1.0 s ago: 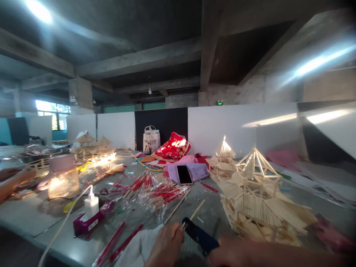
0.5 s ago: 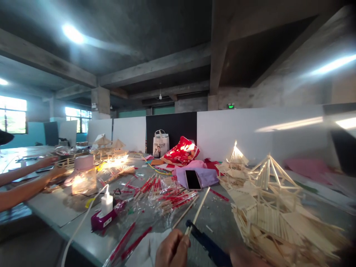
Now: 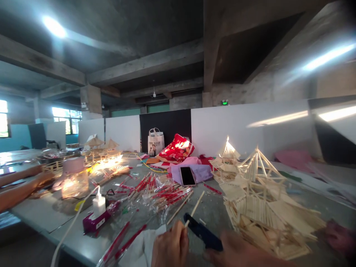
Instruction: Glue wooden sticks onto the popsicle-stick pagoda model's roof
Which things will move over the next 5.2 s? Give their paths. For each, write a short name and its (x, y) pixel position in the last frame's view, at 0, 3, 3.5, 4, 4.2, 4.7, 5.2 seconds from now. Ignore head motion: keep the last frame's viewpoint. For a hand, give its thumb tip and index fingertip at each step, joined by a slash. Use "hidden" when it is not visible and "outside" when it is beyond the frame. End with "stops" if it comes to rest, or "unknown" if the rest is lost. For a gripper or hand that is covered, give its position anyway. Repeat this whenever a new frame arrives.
dark blue cutting pliers: (207, 237) hidden (215, 242) (215, 241) (215, 242) (207, 232) (208, 237)
long wooden stick: (196, 206) (201, 200) (207, 206) (206, 205) (207, 208) (203, 209) (203, 209)
short wooden stick: (186, 225) (179, 222) (184, 233) (184, 229) (184, 229) (183, 221) (184, 221)
left hand: (180, 230)/(184, 239) (183, 223)/(184, 241) (189, 234)/(185, 254) (188, 230)/(184, 248) (189, 230)/(185, 246) (183, 222)/(183, 233) (182, 224)/(183, 235)

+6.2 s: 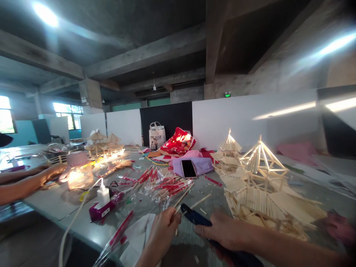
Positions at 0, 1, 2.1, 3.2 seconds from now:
short wooden stick: (177, 211) (178, 210) (179, 210) (183, 221)
left hand: (179, 214)/(176, 226) (178, 213)/(176, 225) (179, 213)/(177, 225) (180, 224)/(182, 233)

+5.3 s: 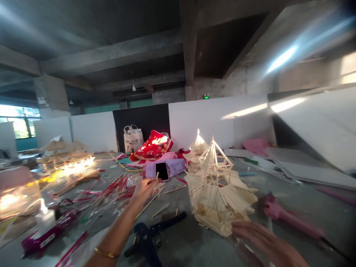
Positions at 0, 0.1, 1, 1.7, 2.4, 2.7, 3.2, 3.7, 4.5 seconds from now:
short wooden stick: (157, 177) (161, 166) (206, 159) hidden hidden hidden hidden hidden (210, 158)
left hand: (160, 180)/(161, 184) (165, 170)/(166, 171) (211, 158)/(210, 163) unknown

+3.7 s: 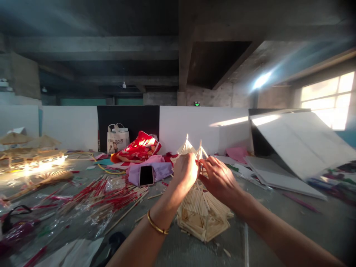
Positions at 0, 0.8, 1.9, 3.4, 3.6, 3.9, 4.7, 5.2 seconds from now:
pink hot glue gun: hidden hidden hidden (244, 164) (230, 161) (224, 159) (219, 160) (219, 160)
short wooden stick: hidden (197, 162) hidden (178, 146) (174, 146) (175, 146) stops
left hand: (196, 163)/(196, 165) (198, 166)/(197, 167) (176, 264)/outside (179, 142)/(179, 144) (174, 143)/(176, 146) (175, 145)/(178, 148) stops
right hand: (199, 173)/(199, 165) (210, 181)/(212, 176) unknown

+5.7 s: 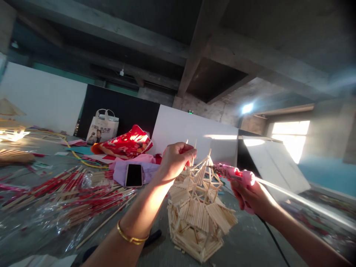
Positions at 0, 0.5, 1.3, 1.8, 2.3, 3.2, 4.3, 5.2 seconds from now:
pink hot glue gun: (236, 176) (237, 179) (236, 185) (250, 217) (262, 245) stops
short wooden stick: (195, 151) (194, 152) (194, 152) (198, 153) (202, 171) (208, 176) (200, 164) (202, 173)
left hand: (196, 150)/(195, 154) (196, 151)/(195, 154) (196, 151)/(195, 154) (201, 155)/(199, 156) (206, 170)/(201, 173) (211, 171)/(206, 175) (201, 166)/(201, 167) (198, 174)/(199, 174)
right hand: (230, 179)/(238, 196) (231, 186)/(239, 200) (231, 193)/(237, 210) unknown

